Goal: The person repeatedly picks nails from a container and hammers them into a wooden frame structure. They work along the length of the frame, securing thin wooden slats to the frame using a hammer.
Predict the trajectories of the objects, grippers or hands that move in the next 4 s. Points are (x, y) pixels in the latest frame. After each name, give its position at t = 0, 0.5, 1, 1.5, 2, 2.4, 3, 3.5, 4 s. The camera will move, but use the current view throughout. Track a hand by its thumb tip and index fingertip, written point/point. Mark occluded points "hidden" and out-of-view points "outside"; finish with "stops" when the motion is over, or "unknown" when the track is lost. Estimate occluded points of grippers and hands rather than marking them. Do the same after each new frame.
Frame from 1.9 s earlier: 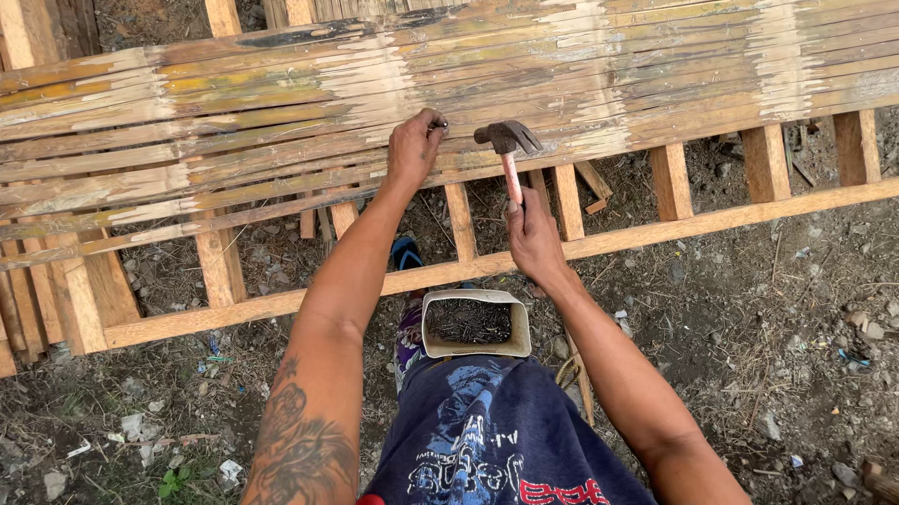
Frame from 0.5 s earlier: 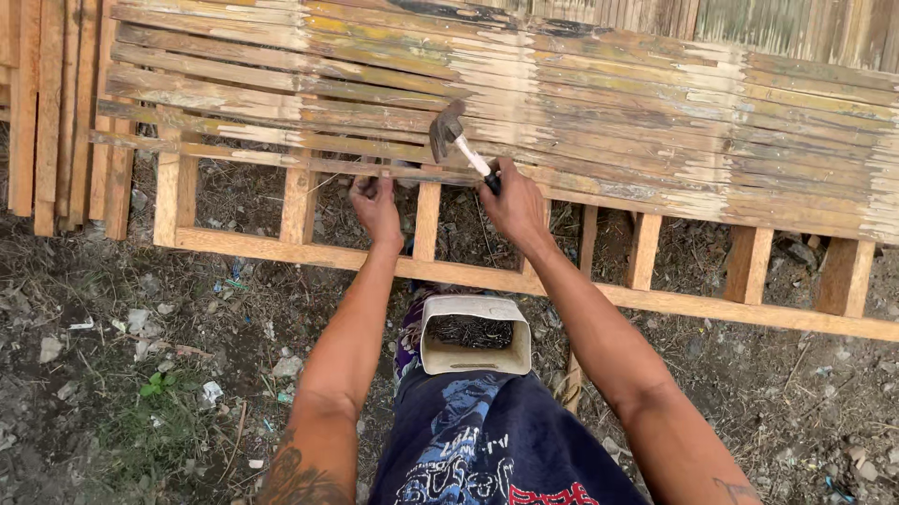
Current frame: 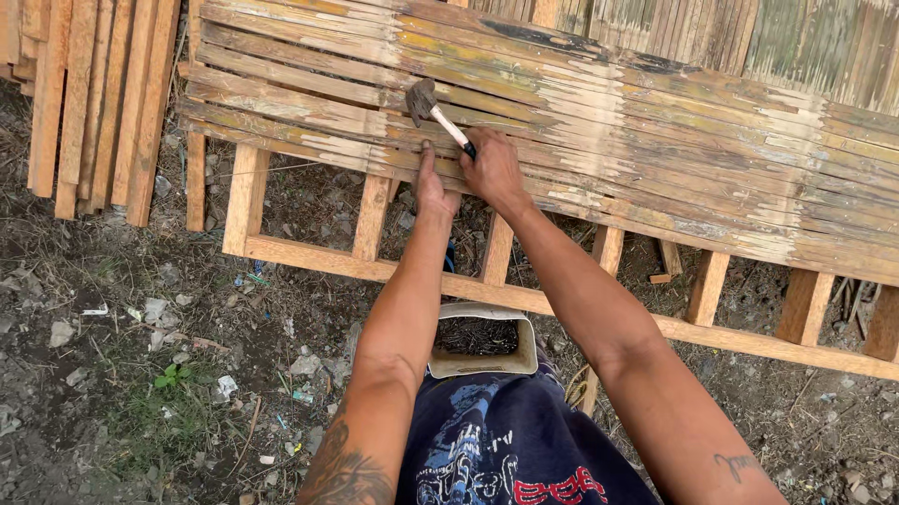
claw hammer with pale handle: (442, 121) (467, 79) (498, 107) (512, 118) (536, 121) (640, 162) (720, 78) (716, 143) (656, 193)
split bamboo slat panel: (541, 133) (535, 119) (543, 125) (567, 126) (584, 122) (584, 142) (606, 131) stops
left hand: (425, 142)/(433, 140) (428, 138)/(434, 143) (429, 152)/(429, 154) (495, 159)/(496, 132) (516, 153)/(515, 139) (501, 172)/(494, 166) (577, 168)/(572, 145) (567, 196)/(575, 175) (575, 199)/(586, 178)
right hand: (464, 155)/(465, 135) (472, 114)/(481, 108) (498, 141)/(507, 147) (514, 154)/(523, 145) (538, 151)/(546, 147) (644, 191)/(651, 184) (702, 124)/(701, 130) (700, 175)/(699, 182) (654, 222)/(658, 226)

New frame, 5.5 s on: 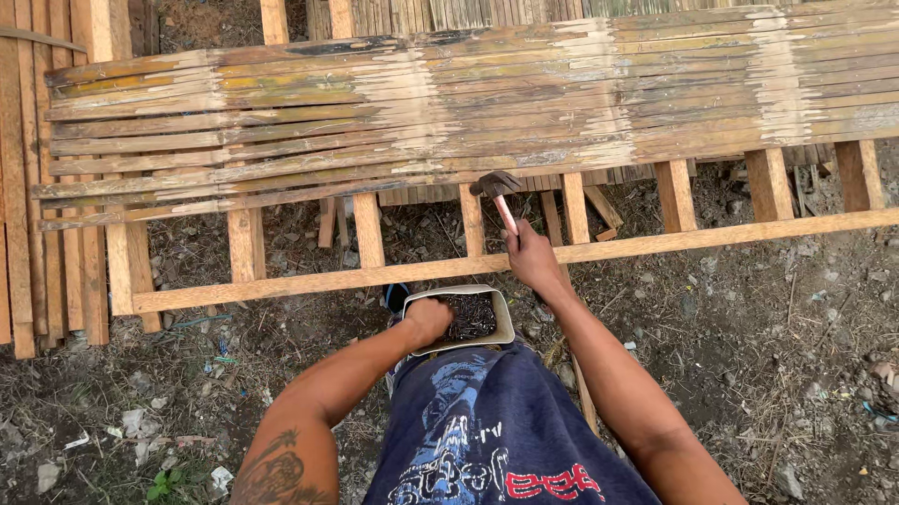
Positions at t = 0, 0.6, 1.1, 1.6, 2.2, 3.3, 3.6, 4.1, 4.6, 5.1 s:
claw hammer with pale handle: (503, 209) (503, 219) (528, 175) (509, 165) (498, 146) (448, 154) (369, 148) (349, 150) (352, 175) (515, 149)
split bamboo slat panel: (464, 109) (464, 109) (464, 109) (464, 109) (464, 109) (464, 109) (426, 129) (426, 129) (429, 126) (458, 106)
left hand: (441, 323)/(438, 326) (468, 314)/(470, 307) (452, 170)/(451, 165) (458, 152)/(459, 148) (460, 155)/(457, 152) (370, 161)/(367, 157) (331, 178)/(339, 193) (338, 171)/(348, 182) (341, 190)/(353, 198) (441, 132)/(439, 111)
right hand: (506, 230)/(515, 233) (506, 242)/(514, 245) (520, 205)/(525, 203) (514, 191)/(513, 186) (499, 171)/(501, 169) (451, 180)/(455, 169) (385, 171)/(385, 164) (361, 168)/(371, 158) (367, 196)/(370, 182) (501, 188)/(505, 173)

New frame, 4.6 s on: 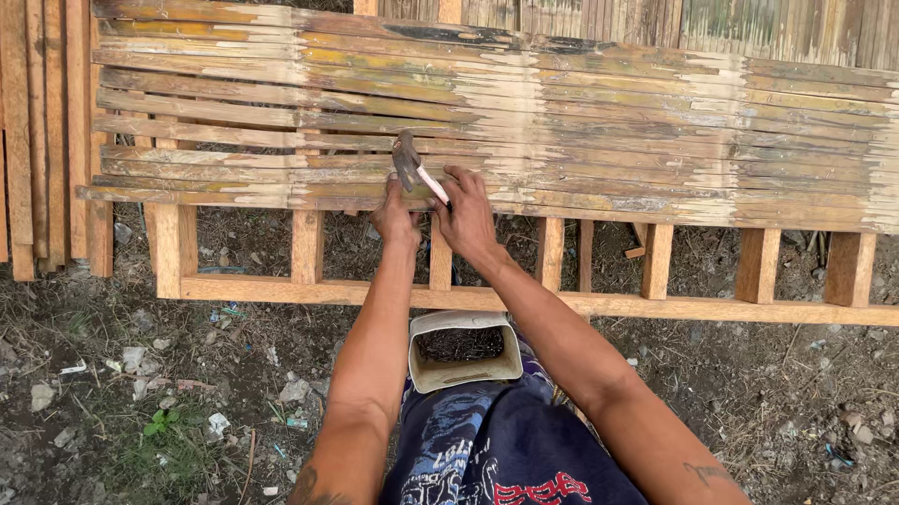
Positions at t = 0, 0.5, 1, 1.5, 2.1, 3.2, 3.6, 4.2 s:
claw hammer with pale handle: (423, 174) (626, 185) (579, 183) (620, 147) (570, 187) (576, 202) (578, 208) (573, 191)
split bamboo slat panel: (513, 126) (578, 114) stops
left hand: (396, 179)/(405, 187) (526, 136)/(530, 112) (515, 136)/(523, 120) (509, 137)/(519, 121) (509, 133)/(517, 119) (494, 322)/(495, 320) (541, 194)/(544, 183) (535, 179)/(530, 172)
right hand: (436, 201)/(442, 185) (602, 227)/(605, 207) (579, 211)/(582, 220) (604, 192)/(604, 196) (584, 221)/(590, 217) (576, 232)/(581, 238) (568, 241)/(578, 228) (580, 218)/(580, 220)

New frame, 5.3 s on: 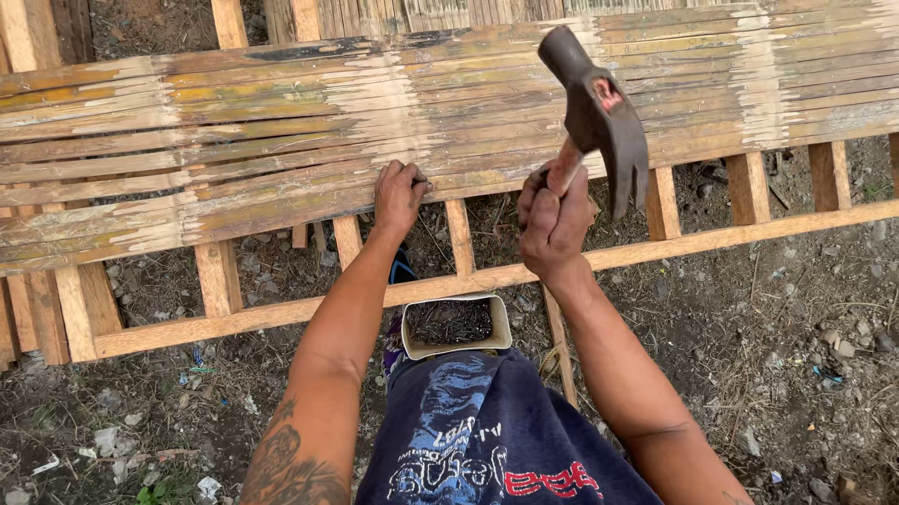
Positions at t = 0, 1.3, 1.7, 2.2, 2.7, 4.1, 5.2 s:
claw hammer with pale handle: (579, 144) (469, 255) (478, 267) (501, 226) (489, 218) (577, 198) (492, 236)
left hand: (429, 188)/(420, 185) (396, 311)/(390, 313) (441, 305)/(441, 297) (456, 195)/(455, 187) (458, 196)/(455, 191) (450, 207)/(453, 161) (440, 300)/(442, 294)
right hand: (535, 200)/(529, 195) (462, 280)/(467, 286) (471, 286)/(474, 296) (496, 264)/(503, 254) (483, 248)/(489, 239) (536, 242)/(534, 242) (487, 268)/(486, 270)

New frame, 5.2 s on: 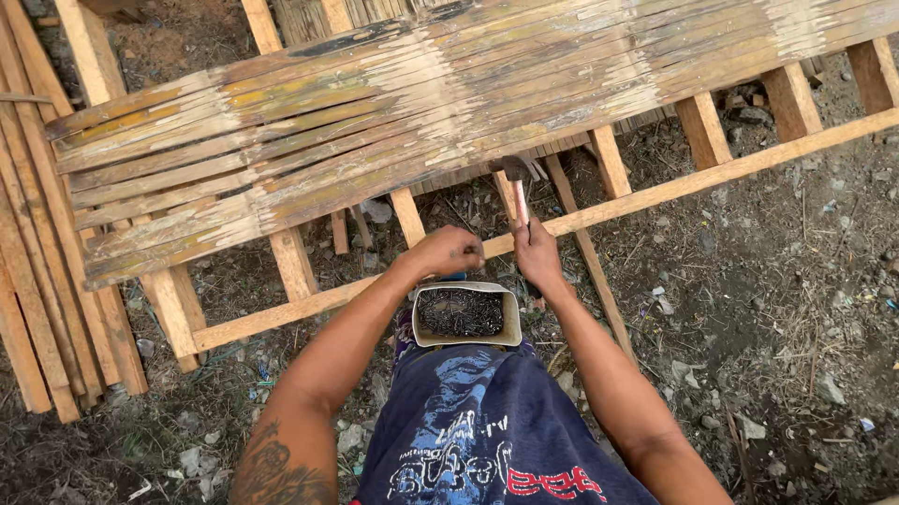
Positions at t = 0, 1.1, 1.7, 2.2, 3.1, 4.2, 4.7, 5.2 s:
claw hammer with pale handle: (518, 194) (432, 206) (411, 83) (401, 84) (427, 92) (415, 122) (388, 174) (381, 175)
left hand: (480, 263)/(480, 258) (421, 283)/(419, 268) (367, 100)/(364, 94) (375, 108)/(369, 101) (355, 108)/(362, 88) (363, 115)/(364, 82) (411, 331)/(416, 330) (419, 327)/(419, 317)
right hand: (519, 225)/(518, 229) (434, 230)/(441, 237) (414, 144)/(420, 137) (411, 131)/(417, 132) (405, 140)/(412, 141) (421, 158)/(430, 168) (407, 207)/(422, 210) (397, 207)/(413, 211)

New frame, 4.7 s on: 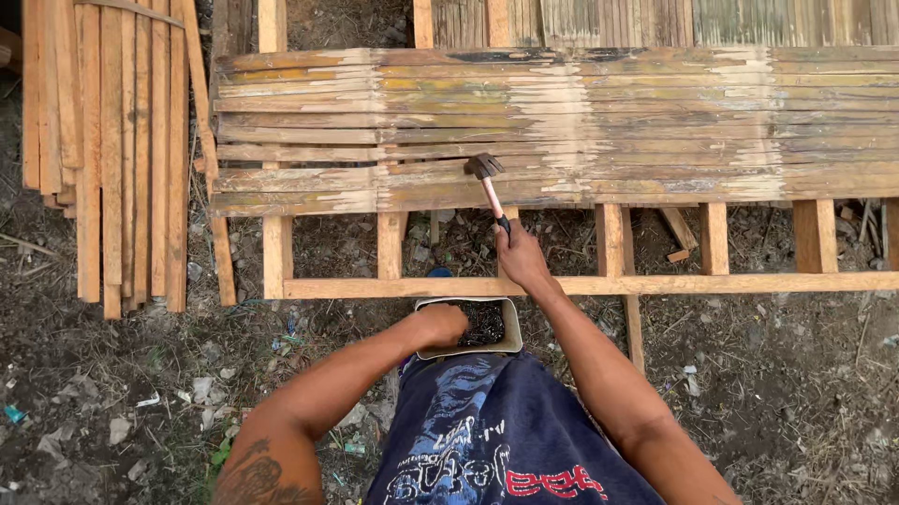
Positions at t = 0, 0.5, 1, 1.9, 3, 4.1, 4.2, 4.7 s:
claw hammer with pale handle: (490, 191) (484, 190) (442, 172) (423, 90) (438, 106) (436, 88) (466, 66) (454, 116)
left hand: (454, 337)/(457, 337) (463, 336)/(464, 326) (385, 177)/(390, 173) (365, 97)/(362, 92) (408, 117)/(408, 112) (389, 122)/(395, 82) (390, 122)/(393, 83) (382, 122)/(380, 90)
right hand: (499, 227)/(509, 233) (489, 224)/(499, 231) (446, 204)/(456, 211) (418, 130)/(424, 129) (430, 139)/(432, 135) (433, 133)/(441, 145) (438, 131)/(444, 135) (438, 145)/(446, 147)

